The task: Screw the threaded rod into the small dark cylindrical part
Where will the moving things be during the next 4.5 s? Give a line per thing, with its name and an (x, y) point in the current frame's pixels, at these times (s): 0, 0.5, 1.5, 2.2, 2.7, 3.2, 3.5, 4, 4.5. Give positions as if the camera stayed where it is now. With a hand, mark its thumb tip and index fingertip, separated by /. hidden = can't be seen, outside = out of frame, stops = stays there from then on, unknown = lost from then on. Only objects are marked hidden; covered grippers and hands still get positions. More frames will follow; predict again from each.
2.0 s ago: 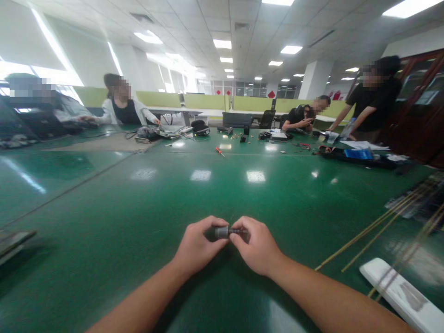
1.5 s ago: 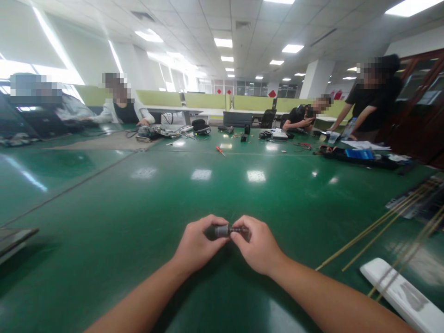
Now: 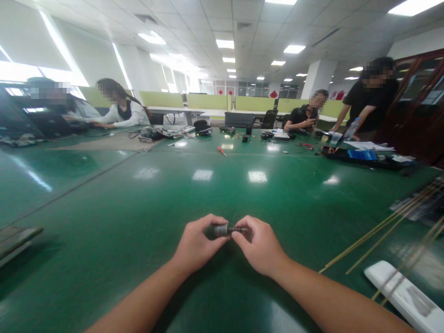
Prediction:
gray metal cylinder with dark threaded rod: (221, 230) (220, 229) (219, 228) (219, 228) (218, 228) (217, 227) (216, 226) (215, 226) (213, 221)
small dark coiled metal sleeve: (238, 229) (239, 228) (241, 227) (241, 227) (242, 227) (242, 226) (242, 225) (242, 226) (245, 223)
left hand: (226, 235)/(226, 226) (226, 234)/(225, 226) (224, 234)/(223, 225) (223, 233)/(222, 224) (223, 233)/(220, 223) (222, 232)/(220, 222) (222, 232)/(219, 222) (221, 231)/(218, 221) (220, 228)/(215, 217)

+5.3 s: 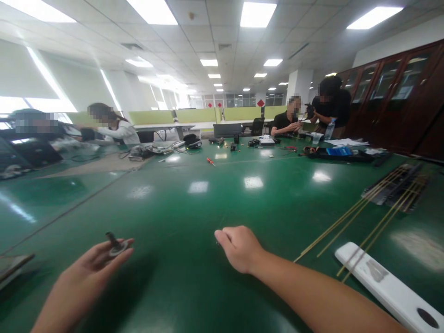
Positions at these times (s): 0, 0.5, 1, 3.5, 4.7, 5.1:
gray metal cylinder with dark threaded rod: hidden hidden hidden (148, 235) (214, 233) (212, 235)
small dark coiled metal sleeve: (217, 241) (217, 242) (217, 244) (215, 245) (226, 230) (225, 233)
right hand: (216, 233)/(225, 251) (214, 237)/(220, 242) (218, 226)/(221, 253) (212, 235)/(216, 247) (223, 236)/(223, 234) (221, 238)/(223, 239)

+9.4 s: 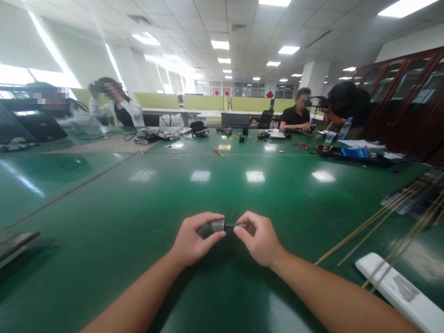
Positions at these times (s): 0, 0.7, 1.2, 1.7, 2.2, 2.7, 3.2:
gray metal cylinder with dark threaded rod: (219, 226) (217, 224) (215, 223) (214, 222) (212, 216) (200, 204) (203, 212)
left hand: (223, 233)/(224, 220) (221, 231)/(222, 218) (219, 230)/(219, 217) (219, 229)/(218, 216) (216, 224)/(213, 212) (204, 206)/(194, 211) (214, 216)/(207, 210)
right hand: (237, 229)/(238, 232) (238, 227)/(240, 230) (238, 226)/(239, 230) (239, 226)/(240, 229) (240, 222)/(241, 226) (240, 217)/(245, 245) (238, 218)/(242, 247)

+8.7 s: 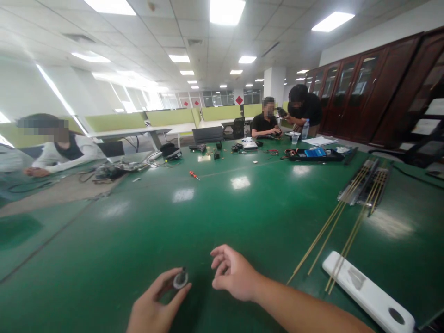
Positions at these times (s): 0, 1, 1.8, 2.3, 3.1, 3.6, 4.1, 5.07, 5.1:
gray metal cylinder with dark threaded rod: (181, 279) (209, 267) (208, 269) (207, 269) (208, 267) stops
left hand: (194, 280)/(189, 269) (213, 272)/(213, 262) (212, 274)/(213, 264) (210, 275)/(212, 264) (211, 272)/(212, 262) (212, 273)/(213, 261) stops
right hand: (213, 288)/(212, 258) (217, 270)/(215, 265) (216, 270)/(213, 268) (217, 269)/(216, 268) (218, 268)/(217, 266) (220, 267)/(218, 266) (220, 267)/(219, 265) (222, 264)/(221, 262) (222, 264)/(221, 262)

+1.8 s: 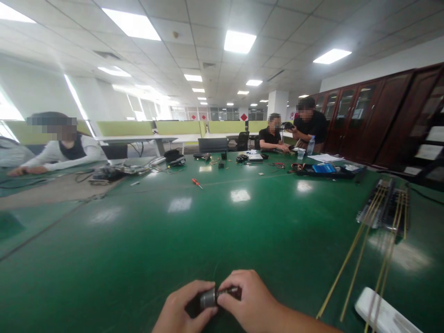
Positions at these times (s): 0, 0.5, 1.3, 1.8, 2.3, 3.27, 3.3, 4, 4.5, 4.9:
gray metal cylinder with dark threaded rod: (209, 299) (207, 299) (208, 296) (211, 297) (211, 295) (208, 293) (208, 293) (207, 292) stops
small dark coiled metal sleeve: (225, 291) (225, 292) (226, 289) (229, 291) (230, 289) (230, 285) (230, 285) (231, 282) (232, 280) (232, 279)
left hand: (214, 307)/(216, 292) (211, 307)/(214, 292) (213, 304)/(215, 289) (214, 305)/(216, 287) (214, 303)/(216, 286) (213, 301)/(213, 285) (212, 301)/(213, 284) (212, 300)/(212, 283) (210, 299)/(210, 283) (210, 296)/(209, 281)
right hand: (219, 301)/(215, 298) (220, 300)/(219, 298) (222, 299)/(220, 296) (224, 298)/(222, 295) (225, 297)/(224, 295) (227, 293)/(226, 290) (228, 293)/(226, 290) (228, 291)/(226, 286) (229, 289)/(227, 284) (229, 287)/(227, 282)

